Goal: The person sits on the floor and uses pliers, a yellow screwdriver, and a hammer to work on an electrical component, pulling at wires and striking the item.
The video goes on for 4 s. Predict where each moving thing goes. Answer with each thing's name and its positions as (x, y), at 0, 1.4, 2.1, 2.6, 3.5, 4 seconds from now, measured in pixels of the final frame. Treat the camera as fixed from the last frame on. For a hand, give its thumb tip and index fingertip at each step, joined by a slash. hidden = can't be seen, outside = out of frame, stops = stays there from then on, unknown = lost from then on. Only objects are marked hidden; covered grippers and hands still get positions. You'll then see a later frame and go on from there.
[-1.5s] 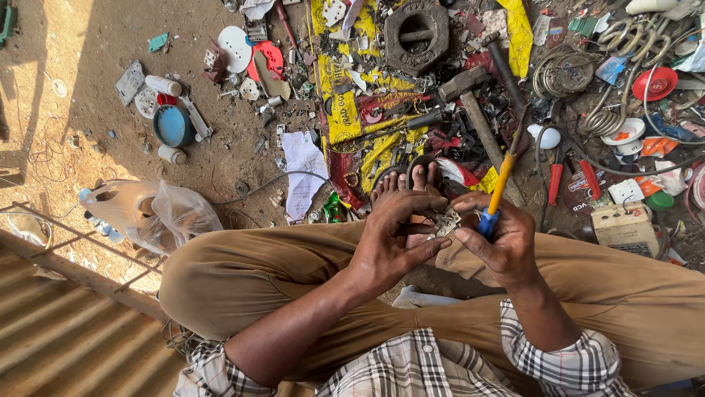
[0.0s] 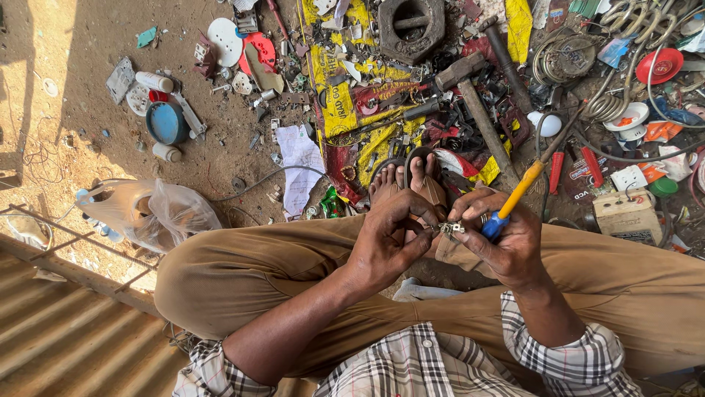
yellow screwdriver with blue handle: (518, 193) (506, 176) (481, 181) (443, 220) (454, 267) (453, 276)
small metal electrical component: (451, 228) (454, 217) (445, 217) (400, 214) (384, 214) (386, 213)
left hand: (429, 238)/(433, 223) (424, 217)/(439, 206) (432, 217)/(442, 195) (387, 174)/(404, 219) (357, 187)/(396, 191) (371, 211)/(394, 198)
right hand: (463, 234)/(471, 214) (468, 227)/(466, 198) (450, 232)/(455, 206) (454, 250)/(456, 223) (478, 298)/(475, 268) (479, 312)/(474, 280)

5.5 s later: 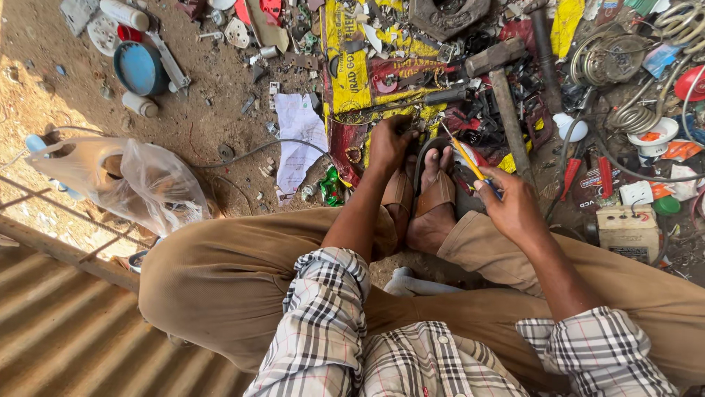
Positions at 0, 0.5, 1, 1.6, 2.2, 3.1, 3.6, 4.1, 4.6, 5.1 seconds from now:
yellow screwdriver with blue handle: (469, 161) (468, 159) (470, 157) (478, 152) (476, 147) (463, 123) (461, 116) (469, 124) (472, 119) (466, 138)
small metal electrical component: (413, 128) (423, 131) (428, 127) (429, 127) (430, 126) (429, 125) (433, 127) (432, 125) (430, 129) hidden
left hand: (419, 129)/(411, 115) (424, 125)/(422, 118) (428, 128)/(424, 125) (427, 128)/(423, 122) (427, 127)/(422, 118) (426, 126)/(421, 116) (428, 127)/(422, 114) (430, 126)/(424, 116) (428, 131)/(422, 122) (428, 122)/(421, 110)
right hand: (479, 185)/(480, 170) (479, 175)/(475, 160) (484, 173)/(477, 158) (496, 162)/(485, 154) (495, 157)/(487, 152) (479, 128)/(474, 123) (480, 114)/(491, 111) (494, 127)/(490, 133) (491, 116)/(499, 117) (484, 156)/(490, 154)

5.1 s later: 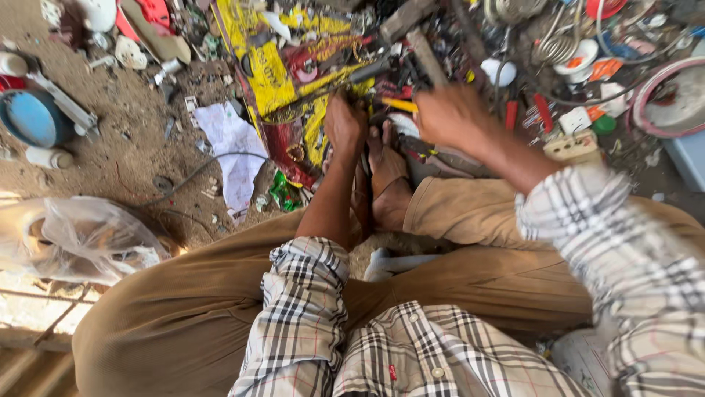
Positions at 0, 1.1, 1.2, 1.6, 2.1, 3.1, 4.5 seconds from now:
yellow screwdriver with blue handle: (401, 105) (415, 123) (414, 117) (411, 101) (418, 106) stops
thin red screwdriver: hidden outside outside outside outside (418, 70) (399, 107)
left hand: (361, 96)/(350, 86) (343, 89)/(335, 89) (330, 80)/(326, 81) outside outside (359, 69)/(353, 68) (368, 100)/(363, 97)
right hand: (423, 118)/(429, 114) (419, 123)/(421, 112) (424, 125)/(424, 109) (419, 120)/(419, 109) (414, 127)/(412, 114) (432, 95)/(433, 77) (413, 115)/(408, 112)

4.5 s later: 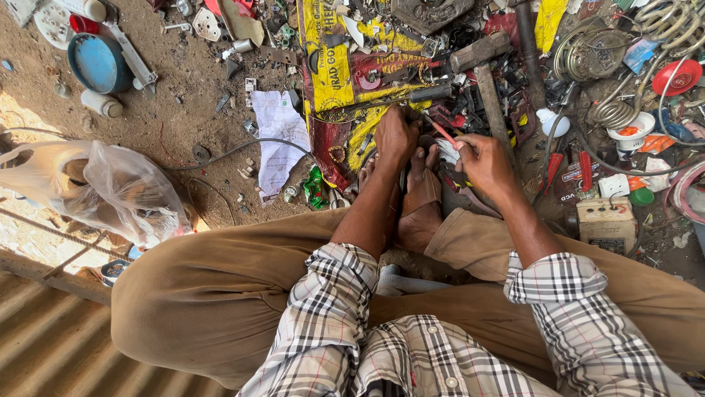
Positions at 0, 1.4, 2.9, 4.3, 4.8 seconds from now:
small metal electrical component: (416, 119) hidden (313, 92) (421, 101) (421, 107)
thin red screwdriver: (445, 135) (432, 112) (397, 81) (467, 111) (461, 113)
hexagonal iron weight: (432, 11) hidden (417, 41) (412, 60) (412, 60)
left hand: (417, 121)/(412, 117) (418, 115)/(411, 110) (314, 65)/(310, 65) (426, 103)/(415, 102) (427, 108)/(418, 112)
right hand: (458, 146)/(453, 142) (451, 118)/(459, 115) (411, 74)/(416, 63) (478, 127)/(478, 112) (476, 128)/(475, 113)

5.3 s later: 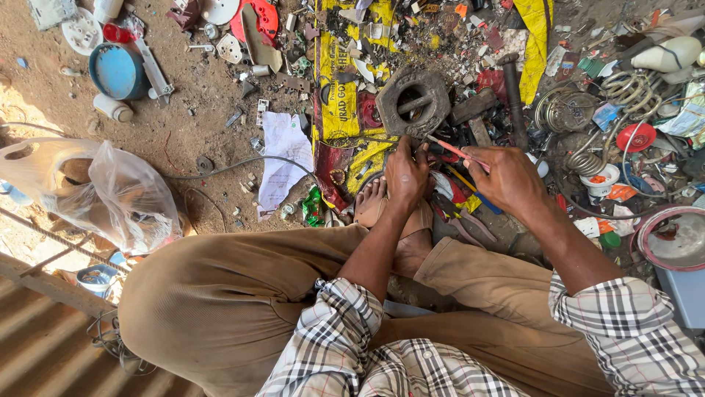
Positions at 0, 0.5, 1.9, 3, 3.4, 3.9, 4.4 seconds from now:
thin red screwdriver: (456, 151) (450, 147) (448, 145) (442, 141) (437, 139) (439, 136) (446, 142)
left hand: (424, 145)/(416, 149) (424, 145)/(416, 147) (425, 142)/(416, 140) (426, 137)/(417, 140) (426, 137)/(418, 141) (425, 136)/(416, 137) (429, 128)/(415, 128)
right hand: (467, 163)/(465, 151) (465, 158)/(458, 149) (467, 156)/(459, 146) (459, 151)/(459, 141) (463, 156)/(468, 150) (461, 151)/(467, 149) (456, 153)/(455, 145)

